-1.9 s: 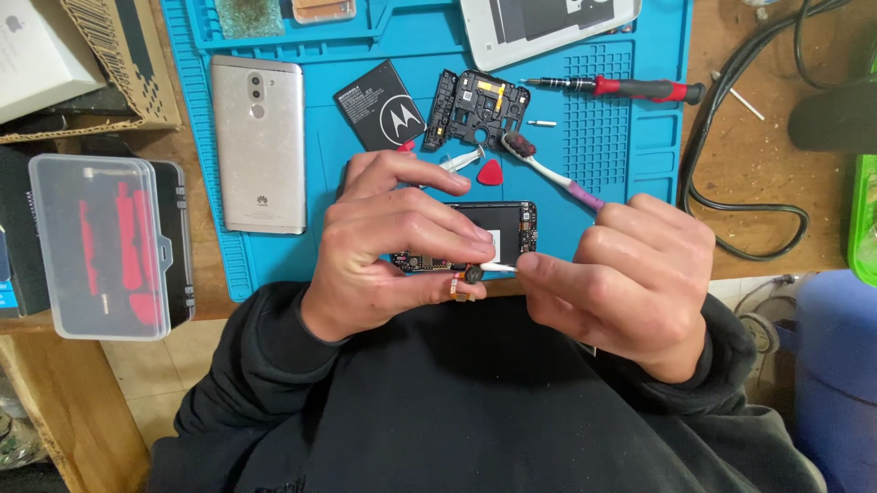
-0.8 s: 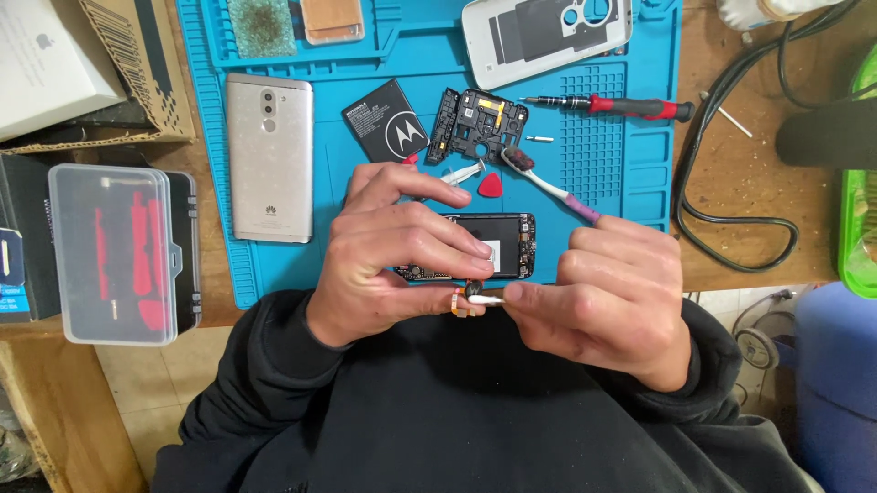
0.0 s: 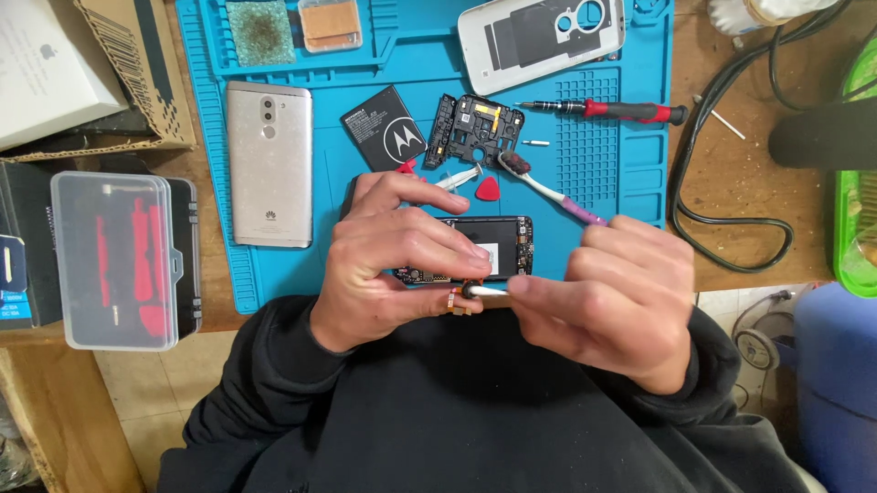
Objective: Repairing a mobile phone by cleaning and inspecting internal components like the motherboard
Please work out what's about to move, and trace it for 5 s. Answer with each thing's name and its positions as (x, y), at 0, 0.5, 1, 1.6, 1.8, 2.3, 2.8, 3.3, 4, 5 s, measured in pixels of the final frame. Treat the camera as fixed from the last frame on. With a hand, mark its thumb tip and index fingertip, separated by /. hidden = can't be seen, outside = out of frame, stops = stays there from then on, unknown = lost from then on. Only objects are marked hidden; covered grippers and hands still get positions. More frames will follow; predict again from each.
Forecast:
white cotton swab: (503, 292) (488, 301) (490, 303) (504, 292) (509, 294) (519, 280) (554, 340) (544, 326) (534, 319) (530, 310)
small phone component with orange flex cable: (465, 293) (467, 294) (470, 297) (461, 295) (461, 295) (465, 298) (471, 303) (469, 280) (475, 291) (482, 287)
left hand: (475, 300)/(478, 271) (473, 294)/(485, 272) (472, 298)/(488, 277) (475, 302)/(476, 272) (473, 303)/(476, 273) (478, 306)/(482, 275) (482, 316)/(485, 285) (484, 298)/(476, 273) (488, 305)/(465, 285) (486, 301)/(463, 283)
right hand: (509, 299)/(517, 280) (501, 306)/(506, 289) (504, 312)/(504, 291) (512, 299)/(523, 284) (514, 304)/(525, 285) (550, 285)/(542, 293) (491, 302)/(493, 296) (486, 289)/(487, 268) (476, 295)/(480, 265) (480, 304)/(488, 267)

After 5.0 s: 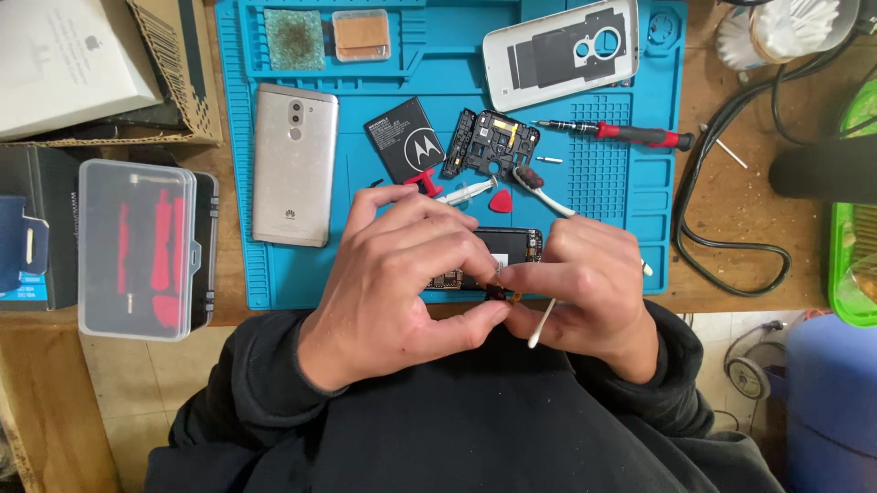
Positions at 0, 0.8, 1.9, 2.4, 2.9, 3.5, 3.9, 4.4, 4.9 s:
white cotton swab: (545, 316) (552, 333) (589, 253) (549, 265) (527, 273) (504, 270) (509, 271) (504, 275) (499, 276)
small phone component with orange flex cable: (500, 292) (503, 300) (476, 248) (474, 254) (486, 254) (485, 256) (479, 258) (475, 264) (469, 266)
left hand: (504, 305)/(482, 287) (518, 316)/(494, 280) (475, 264)/(458, 240) (477, 273)/(453, 250) (488, 271)/(468, 251) (487, 270)/(472, 251) (484, 271)/(468, 254) (480, 284)/(460, 259) (469, 289)/(452, 255)
right hand: (497, 309)/(505, 274) (515, 303)/(517, 285) (587, 263)/(562, 254) (551, 267)/(543, 303) (551, 262)/(544, 263) (514, 269)/(532, 258) (521, 268)/(534, 262) (515, 269)/(527, 261) (512, 270)/(526, 262)

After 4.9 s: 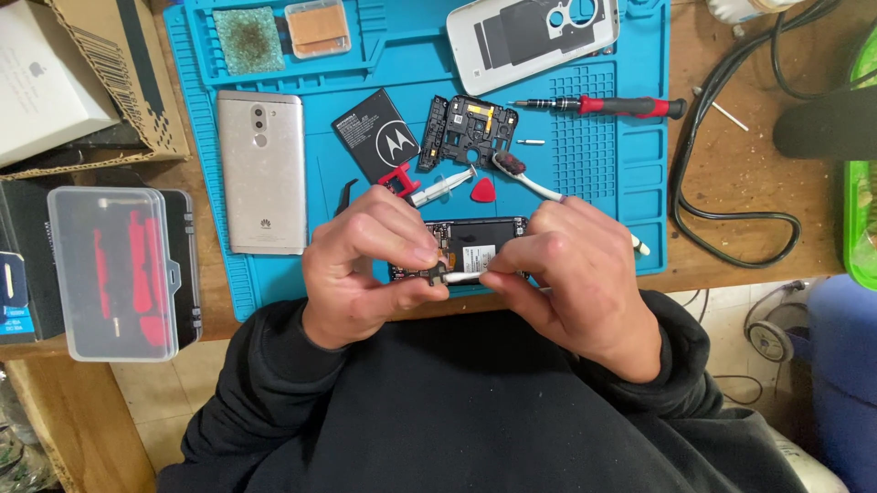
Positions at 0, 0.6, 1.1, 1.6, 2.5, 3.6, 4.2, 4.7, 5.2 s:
white cotton swab: (476, 275) (480, 270) (478, 278) (487, 262) (487, 273) (496, 262) (497, 259) (509, 257) (502, 259)
left hand: (442, 292)/(421, 258) (447, 300)/(424, 266) (447, 304)/(430, 271) (459, 302)/(440, 276) (455, 302)/(437, 281) (451, 305)/(433, 275) (451, 300)/(430, 271) (448, 298)/(428, 268) (447, 296)/(425, 264)
right hand: (488, 268)/(503, 258) (492, 270)/(504, 265) (489, 273)/(504, 263) (491, 263)/(503, 255) (494, 275)/(508, 265) (498, 264)/(510, 257) (501, 260)/(511, 251) (510, 260)/(520, 251) (505, 266)/(512, 254)

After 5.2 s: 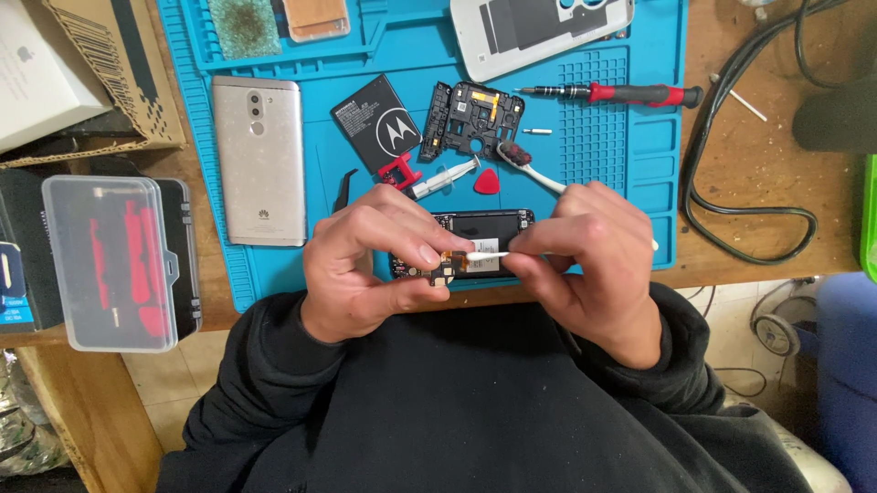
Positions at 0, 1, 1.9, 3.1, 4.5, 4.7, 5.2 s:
white cotton swab: (507, 255) (572, 258) (616, 201) stops
small phone component with orange flex cable: (445, 270) (450, 255) (445, 254) (431, 266) (434, 253) (425, 262) (426, 261)
purple and white toothbrush: (558, 186) (558, 186) (581, 198) (525, 273) (504, 290) (509, 286) (518, 289)
left hand: (449, 293)/(427, 260) (449, 275)/(429, 244) (449, 281)/(421, 247) (441, 277)/(416, 256) (442, 285)/(418, 253) (439, 287)/(416, 253) (438, 292)/(414, 255)
right hand: (510, 261)/(518, 249) (583, 261)/(603, 259) (585, 205)/(612, 196) (546, 285)/(550, 254) (534, 288)/(532, 256) (530, 290)/(529, 257) (540, 289)/(539, 267)

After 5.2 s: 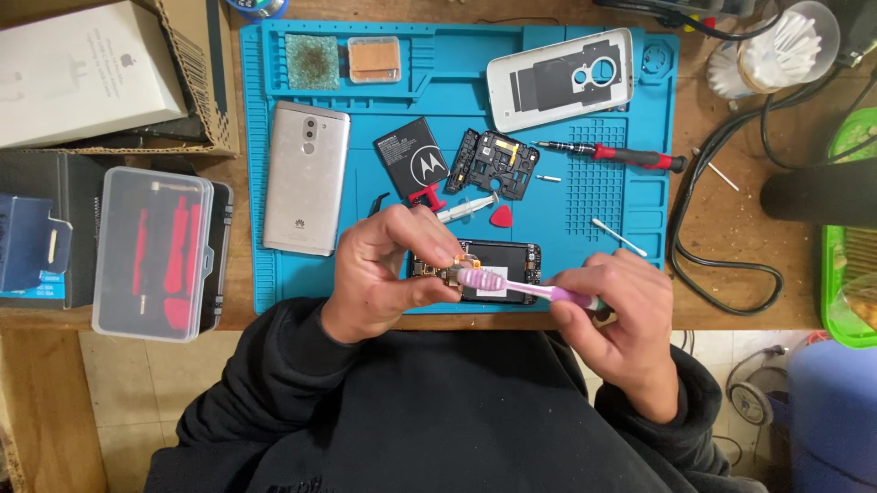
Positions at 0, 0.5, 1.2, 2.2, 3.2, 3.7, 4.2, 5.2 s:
small phone component with orange flex cable: (455, 271) (445, 266) (432, 256) (372, 265) (374, 266) (436, 278) (432, 270) (439, 268)
purple and white toothbrush: (543, 292) (672, 231) (640, 220) stops
black curved tweezers: (375, 205) (375, 205) (375, 205) (375, 205) (462, 257) (541, 226) (525, 233) (515, 225)
left hand: (464, 299)/(444, 266) (449, 287)/(425, 253) (443, 275)/(416, 246) (358, 297)/(334, 270) (367, 301)/(335, 273) (437, 308)/(409, 280) (443, 298)/(405, 279) (447, 299)/(412, 274)
right hand: (547, 309)/(546, 293) (657, 239)/(680, 253) (637, 236)/(651, 234) (385, 264)/(402, 288) (467, 249)/(484, 243) (577, 211)/(588, 202) (556, 214)/(564, 213) (539, 211)/(556, 213)

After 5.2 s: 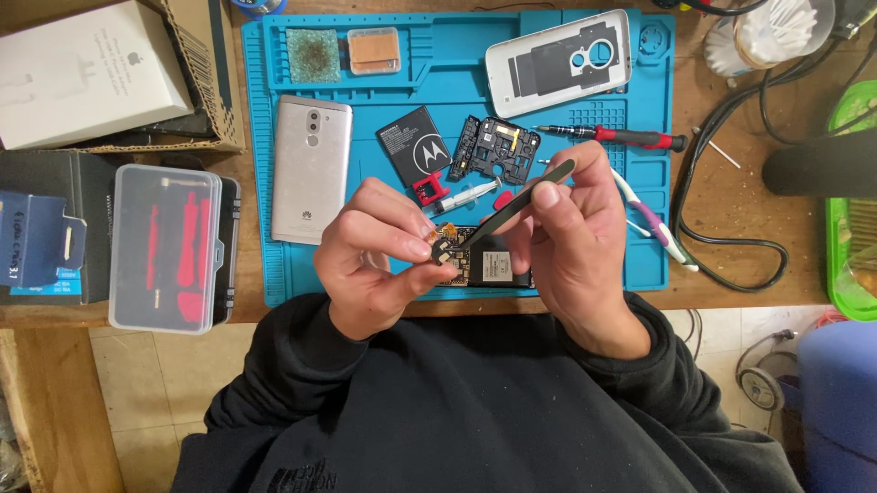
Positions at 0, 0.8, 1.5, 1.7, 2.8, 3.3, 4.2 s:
small phone component with orange flex cable: (444, 248) (486, 173) (460, 78) stops
black curved tweezers: (518, 204) (550, 141) (512, 79) (546, 73) hidden (565, 239) (538, 249)
left hand: (453, 274)/(418, 250) (403, 230)/(396, 231) (390, 218)/(389, 214) (382, 210)/(390, 214) (460, 286)/(453, 214) (459, 287)/(454, 218) (464, 300)/(462, 245)
right hand: (541, 186)/(557, 189) (578, 135)/(595, 135) (535, 95)/(562, 104) (577, 90)/(601, 103) (638, 215)/(607, 226) (533, 260)/(540, 219) (531, 260)/(538, 256)

